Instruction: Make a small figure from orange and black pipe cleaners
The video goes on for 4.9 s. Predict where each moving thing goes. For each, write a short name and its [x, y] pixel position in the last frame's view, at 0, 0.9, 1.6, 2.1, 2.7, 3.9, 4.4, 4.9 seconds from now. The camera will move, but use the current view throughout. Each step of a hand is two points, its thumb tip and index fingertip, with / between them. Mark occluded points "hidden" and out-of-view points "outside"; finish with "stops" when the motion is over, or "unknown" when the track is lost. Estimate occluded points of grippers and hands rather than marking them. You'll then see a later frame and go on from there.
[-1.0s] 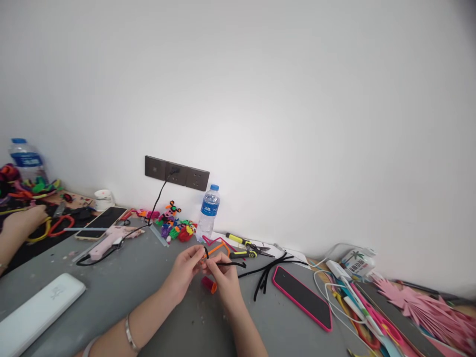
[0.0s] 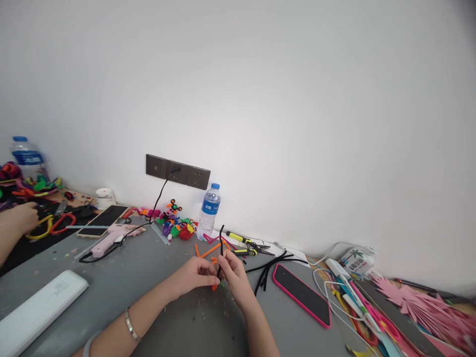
black pipe cleaner: [222, 252] [222, 264] [232, 255] [223, 250] [219, 263] [227, 256] [221, 259] [223, 257]
left hand: [221, 280]/[216, 286] [209, 248]/[206, 254] [215, 251]/[215, 258] [221, 271]/[214, 279] [209, 246]/[200, 259] [217, 257]/[210, 265] [211, 248]/[204, 261] [221, 265]/[215, 277]
right hand: [220, 255]/[222, 266] [211, 258]/[214, 267] [230, 249]/[229, 261] [221, 254]/[222, 259] [208, 259]/[210, 265] [222, 254]/[222, 260] [214, 256]/[216, 262] [220, 255]/[219, 265]

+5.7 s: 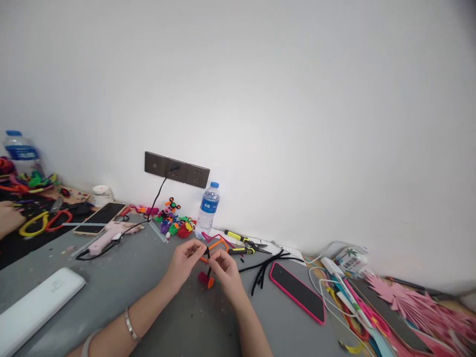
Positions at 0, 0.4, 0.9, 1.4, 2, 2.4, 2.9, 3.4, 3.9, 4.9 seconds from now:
black pipe cleaner: [208, 262] [206, 262] [218, 253] [211, 253] [210, 253] [211, 260] [210, 264] [213, 264] [214, 259] [213, 252]
left hand: [207, 246]/[204, 255] [208, 248]/[207, 256] [212, 253]/[212, 259] [212, 253]/[209, 261] [211, 249]/[206, 260] [213, 260]/[208, 266] [213, 252]/[208, 261] [213, 254]/[213, 260] [211, 250]/[205, 259] [209, 245]/[205, 255]
right hand: [210, 257]/[213, 265] [208, 259]/[211, 264] [217, 252]/[216, 258] [214, 254]/[213, 259] [210, 256]/[210, 261] [211, 261]/[214, 269] [210, 260]/[212, 264] [211, 258]/[212, 264] [216, 255]/[216, 266] [234, 255]/[233, 253]

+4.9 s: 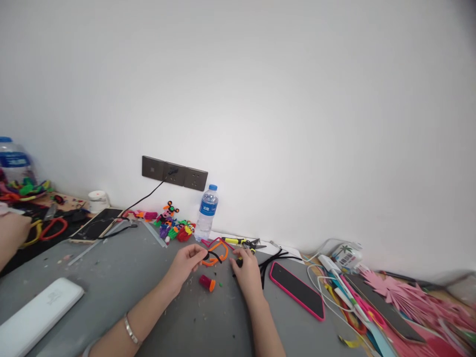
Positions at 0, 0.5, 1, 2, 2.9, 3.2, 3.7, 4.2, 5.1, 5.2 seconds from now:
black pipe cleaner: [213, 255] [213, 254] [214, 255] [216, 257] [208, 245] [208, 246] [197, 234] [199, 237] [205, 246] [206, 247]
yellow and black snips: [245, 245] [246, 245] [267, 246] [266, 237] [251, 239] [243, 244] [234, 257] [225, 263] [228, 266] [228, 267]
left hand: [210, 249]/[205, 258] [210, 249]/[205, 257] [210, 249]/[205, 258] [212, 251]/[208, 260] [203, 243]/[201, 249] [204, 245]/[202, 249] [195, 239]/[191, 238] [195, 240]/[192, 237] [205, 246]/[198, 246] [205, 246]/[197, 246]
right hand: [234, 257]/[233, 255] [241, 252]/[240, 256] [284, 256]/[275, 254] [254, 249]/[260, 270] [250, 251]/[251, 269] [243, 256]/[239, 253] [234, 271]/[229, 250] [232, 279]/[226, 255] [236, 283]/[229, 274] [238, 283]/[230, 274]

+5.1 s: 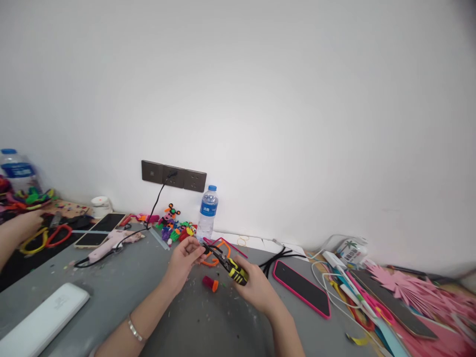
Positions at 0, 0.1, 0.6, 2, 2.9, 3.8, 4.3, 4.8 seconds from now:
black pipe cleaner: [206, 247] [207, 248] [206, 248] [217, 261] stops
yellow and black snips: [229, 266] [230, 266] [249, 247] [256, 267] stops
left hand: [206, 247]/[199, 247] [206, 247]/[198, 247] [206, 246]/[203, 247] [216, 260]/[211, 262] [216, 259]/[210, 262] [216, 261]/[205, 262] [217, 260]/[205, 263] [216, 258]/[212, 259]
right hand: [239, 283]/[231, 274] [240, 282]/[232, 274] [248, 261]/[253, 248] [220, 265]/[216, 256] [221, 263]/[218, 261] stops

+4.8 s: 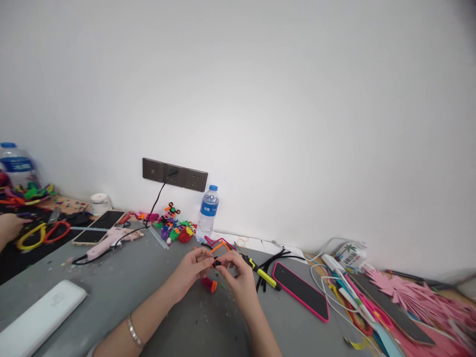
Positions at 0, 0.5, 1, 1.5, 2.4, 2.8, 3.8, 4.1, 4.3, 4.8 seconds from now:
black pipe cleaner: [216, 263] [215, 262] [216, 259] [216, 260] [217, 263] [216, 261] [218, 277] [219, 276] [219, 275] [217, 272]
left hand: [215, 259]/[211, 259] [214, 258]/[210, 257] [216, 260]/[214, 267] [215, 260]/[214, 265] [215, 262]/[217, 266] [214, 258]/[217, 262] [219, 268]/[217, 279] [219, 269]/[216, 280] [218, 270]/[217, 277] [217, 265]/[214, 275]
right hand: [219, 265]/[218, 263] [217, 265]/[216, 263] [218, 263]/[217, 261] [218, 264]/[218, 262] [221, 263]/[218, 258] [219, 266]/[217, 256] [222, 271]/[219, 249] [222, 270]/[222, 244] [222, 268]/[220, 248] [223, 266]/[223, 276]

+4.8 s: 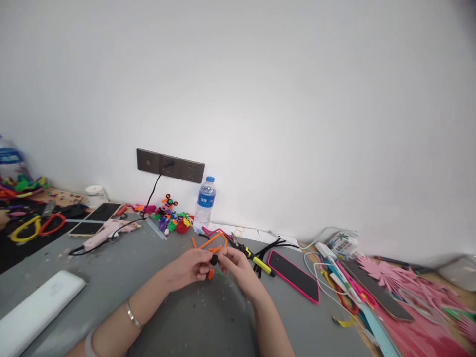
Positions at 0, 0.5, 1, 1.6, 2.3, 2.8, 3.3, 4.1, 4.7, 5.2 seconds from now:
black pipe cleaner: [214, 260] [213, 253] [212, 247] [216, 255] [216, 256] [216, 257] [217, 259] [216, 260] [215, 258] [214, 256]
left hand: [214, 253]/[211, 263] [212, 248]/[211, 255] [211, 243]/[212, 251] [215, 252]/[215, 260] [215, 256]/[217, 260] [217, 258]/[213, 265] [217, 259]/[212, 266] [216, 264]/[221, 257] [217, 262]/[217, 259] [216, 260]/[215, 259]

